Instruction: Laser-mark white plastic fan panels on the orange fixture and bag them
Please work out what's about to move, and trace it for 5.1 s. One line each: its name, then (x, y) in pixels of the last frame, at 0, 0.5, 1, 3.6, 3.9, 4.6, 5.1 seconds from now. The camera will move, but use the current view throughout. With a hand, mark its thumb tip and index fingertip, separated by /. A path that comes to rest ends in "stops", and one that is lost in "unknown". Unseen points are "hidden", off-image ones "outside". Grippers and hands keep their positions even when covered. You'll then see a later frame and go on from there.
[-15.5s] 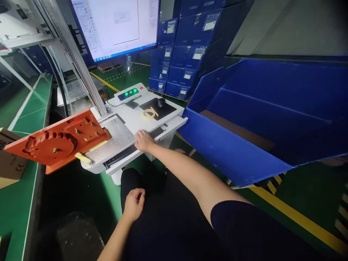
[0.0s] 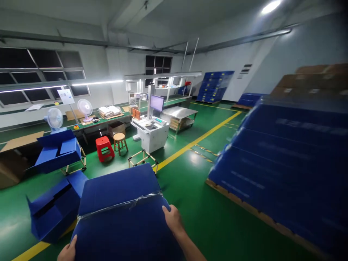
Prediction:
taped blue plastic box: (123, 216) (141, 169) (140, 161) (149, 167) (150, 156) stops
slim utility knife: hidden hidden hidden hidden (147, 132) (145, 152) (138, 155)
right hand: (162, 206)/(164, 211) (166, 159)/(166, 162) (159, 149)/(161, 151) (151, 130)/(152, 130) (147, 130)/(148, 130) (146, 150)/(146, 150) (131, 159)/(130, 159)

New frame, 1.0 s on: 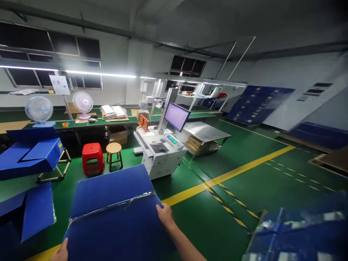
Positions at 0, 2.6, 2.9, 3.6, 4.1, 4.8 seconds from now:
taped blue plastic box: (115, 217) (135, 214) (143, 195) (139, 195) (139, 197) (139, 198)
slim utility knife: hidden hidden (148, 152) (136, 187) (123, 190) (105, 193)
left hand: (67, 239)/(67, 251) (108, 220)/(108, 226) (114, 211)/(111, 217) (119, 212)/(115, 213) (120, 211)/(116, 211) (119, 209)/(115, 210)
right hand: (157, 204)/(158, 208) (156, 150)/(157, 149) (149, 150)/(150, 151) (138, 184)/(139, 184) (108, 198)/(109, 195) (106, 195)/(104, 193)

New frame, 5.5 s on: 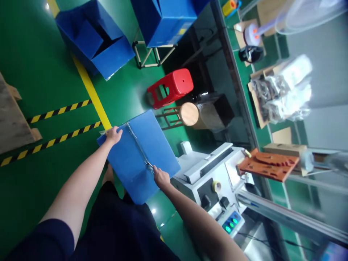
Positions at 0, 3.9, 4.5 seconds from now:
taped blue plastic box: (140, 156) (147, 166) (148, 163)
slim utility knife: (151, 168) (155, 163) (145, 146)
left hand: (121, 129)/(119, 129) (111, 151)/(110, 144) (114, 148)/(108, 139)
right hand: (150, 174)/(153, 170) (155, 169)/(157, 166) (144, 153)/(147, 149)

